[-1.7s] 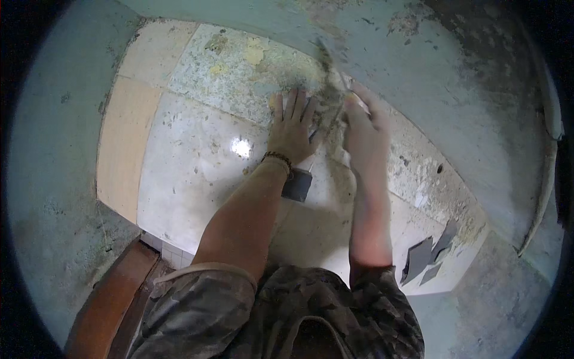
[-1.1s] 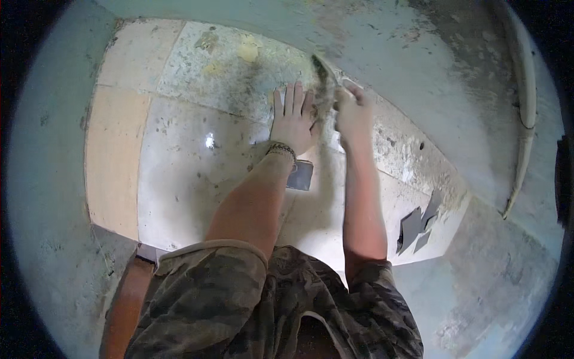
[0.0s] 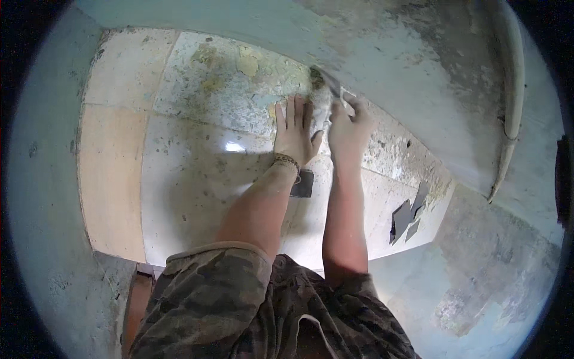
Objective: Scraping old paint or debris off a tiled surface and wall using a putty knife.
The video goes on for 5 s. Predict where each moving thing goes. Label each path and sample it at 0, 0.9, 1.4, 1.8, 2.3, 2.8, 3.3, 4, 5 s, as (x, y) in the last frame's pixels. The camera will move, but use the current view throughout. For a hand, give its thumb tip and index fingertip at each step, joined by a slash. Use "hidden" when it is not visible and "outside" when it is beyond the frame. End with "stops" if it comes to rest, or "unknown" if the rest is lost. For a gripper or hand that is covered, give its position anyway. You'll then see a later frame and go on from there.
putty knife with wooden handle: (338, 92) (328, 89) (326, 86) (338, 88) (338, 94) (334, 97) (337, 95) (320, 94) (344, 94)
left hand: (319, 133)/(307, 103) (310, 136)/(303, 105) (311, 134)/(304, 102) (309, 137)/(303, 105) (310, 135)/(304, 104) (309, 136)/(306, 105) (304, 136)/(299, 110) (304, 134)/(299, 106) (296, 130)/(295, 99)
right hand: (334, 101)/(341, 95) (339, 92)/(330, 93) (341, 83)/(338, 90) (344, 86)/(345, 97) (348, 94)/(348, 103) (336, 98)/(337, 107) (344, 100)/(343, 112) (325, 95)/(322, 106) (351, 92)/(353, 101)

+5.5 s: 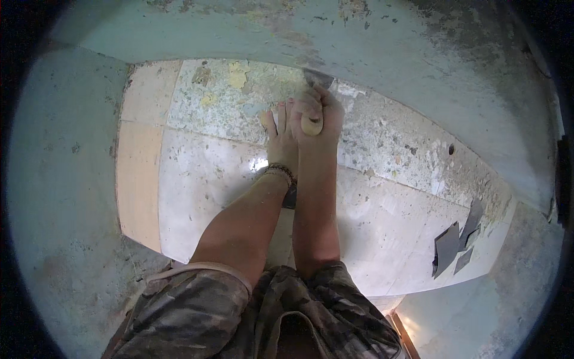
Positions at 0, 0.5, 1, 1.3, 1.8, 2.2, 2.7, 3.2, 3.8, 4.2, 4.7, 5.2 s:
putty knife with wooden handle: (317, 91) (302, 88) (320, 103) (330, 173) (326, 50) (299, 45) (312, 47) (292, 48) (271, 36) (259, 43) (245, 30) (261, 22)
left hand: (304, 141)/(301, 110) (312, 139)/(299, 110) (325, 142)/(308, 110) (328, 139)/(311, 106) (321, 136)/(304, 108) (327, 133)/(309, 104) (321, 37)/(304, 32) (321, 44)/(328, 51) (307, 35)/(310, 50) (293, 36)/(305, 45) (287, 21)/(287, 32) (300, 12)/(314, 30)
right hand: (320, 86)/(319, 90) (307, 82)/(306, 88) (316, 100)/(311, 101) (332, 187)/(335, 175) (350, 83)/(342, 55) (315, 71)/(310, 47) (329, 78)/(322, 48) (303, 76)/(305, 68) (280, 66)/(293, 67) (284, 62)/(293, 62) (271, 45)/(283, 42) (279, 38)/(294, 40)

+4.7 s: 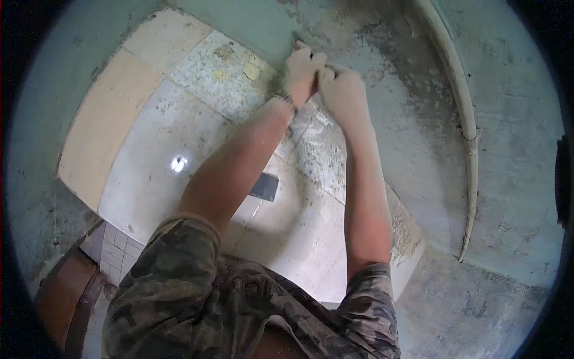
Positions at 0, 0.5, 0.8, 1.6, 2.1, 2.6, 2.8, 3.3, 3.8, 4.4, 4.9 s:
putty knife with wooden handle: (304, 46) (322, 50) (324, 57) (307, 79) (307, 79) (305, 69) (305, 60) (326, 51) (291, 42) outside outside
left hand: (326, 56)/(318, 61) (344, 59)/(340, 72) (350, 68)/(344, 72) (341, 106)/(343, 110) (319, 99)/(320, 98) (323, 76)/(325, 82) (327, 69)/(328, 74) (336, 65)/(336, 68) (320, 48)/(321, 53) (323, 23)/outside (331, 13)/outside
right hand: (332, 70)/(329, 70) (342, 71)/(338, 74) (346, 71)/(350, 87) (331, 95)/(336, 98) (314, 93)/(313, 89) (326, 92)/(325, 86) (335, 86)/(332, 84) (338, 73)/(333, 71) (324, 66)/(321, 66) (334, 35)/(319, 30) (351, 36)/(330, 14)

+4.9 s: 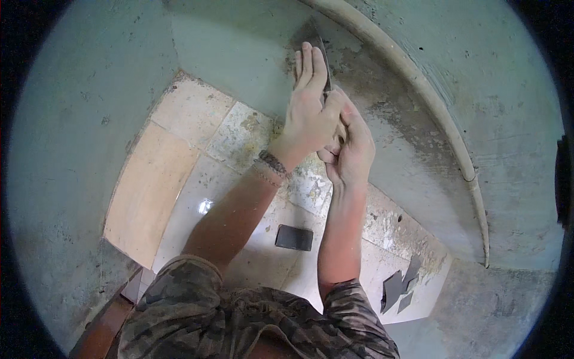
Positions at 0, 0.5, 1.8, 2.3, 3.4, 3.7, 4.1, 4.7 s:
putty knife with wooden handle: (321, 59) (317, 48) (309, 34) (329, 47) (353, 83) (335, 73) (339, 80) (291, 71)
left hand: (339, 97)/(308, 50) (333, 82)/(309, 37) (342, 63)/(303, 24) (359, 89)/(324, 47) (355, 93)/(328, 56) (353, 102)/(324, 59) (351, 109)/(329, 71) (329, 95)/(333, 96)
right hand: (358, 119)/(338, 100) (356, 114)/(337, 95) (355, 72)/(333, 63) (378, 100)/(357, 88) (369, 109)/(349, 97) (366, 119)/(347, 106) (366, 128)/(349, 114) (314, 107)/(304, 96)

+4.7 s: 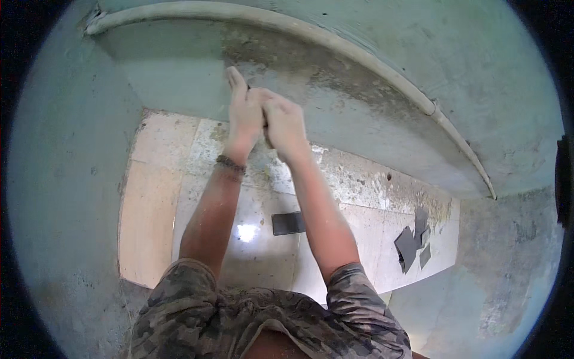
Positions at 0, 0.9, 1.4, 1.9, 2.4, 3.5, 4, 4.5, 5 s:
putty knife with wooden handle: (238, 75) (271, 83) (271, 88) (247, 72) (251, 60) (205, 37) (253, 47) (200, 36) (180, 33)
left hand: (275, 85)/(282, 84) (307, 121)/(292, 98) (295, 112)/(266, 89) (286, 99)/(256, 73) (289, 96)/(257, 60) (250, 65)/(219, 35) (286, 75)/(260, 40) (233, 53)/(207, 25) (214, 47)/(189, 25)
right hand: (264, 99)/(254, 92) (292, 123)/(281, 118) (306, 123)/(292, 115) (287, 107)/(280, 96) (295, 105)/(283, 94) (257, 72)/(245, 68) (298, 82)/(280, 76) (254, 65)/(242, 63) (234, 57)/(223, 57)

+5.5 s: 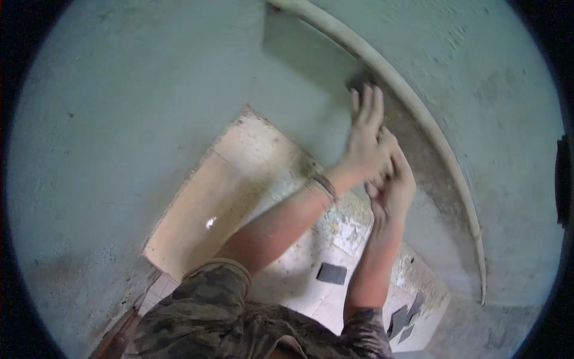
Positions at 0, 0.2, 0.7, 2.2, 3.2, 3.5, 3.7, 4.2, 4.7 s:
putty knife with wooden handle: (361, 88) (314, 37) (307, 38) (382, 128) (417, 142) (421, 151) (416, 169) (408, 160) (410, 157)
left hand: (392, 124)/(372, 88) (363, 77)/(339, 50) (337, 67)/(315, 39) (393, 143)/(377, 107) (430, 155)/(443, 172) (436, 172)/(436, 172) (415, 179)/(420, 178) (409, 157)/(397, 167) (416, 146)/(400, 158)
right hand: (388, 137)/(374, 123) (357, 94)/(347, 85) (340, 84)/(330, 79) (393, 162)/(378, 146) (445, 174)/(431, 166) (434, 183)/(428, 173) (397, 209)/(409, 192) (370, 181)/(390, 170) (372, 175)/(389, 163)

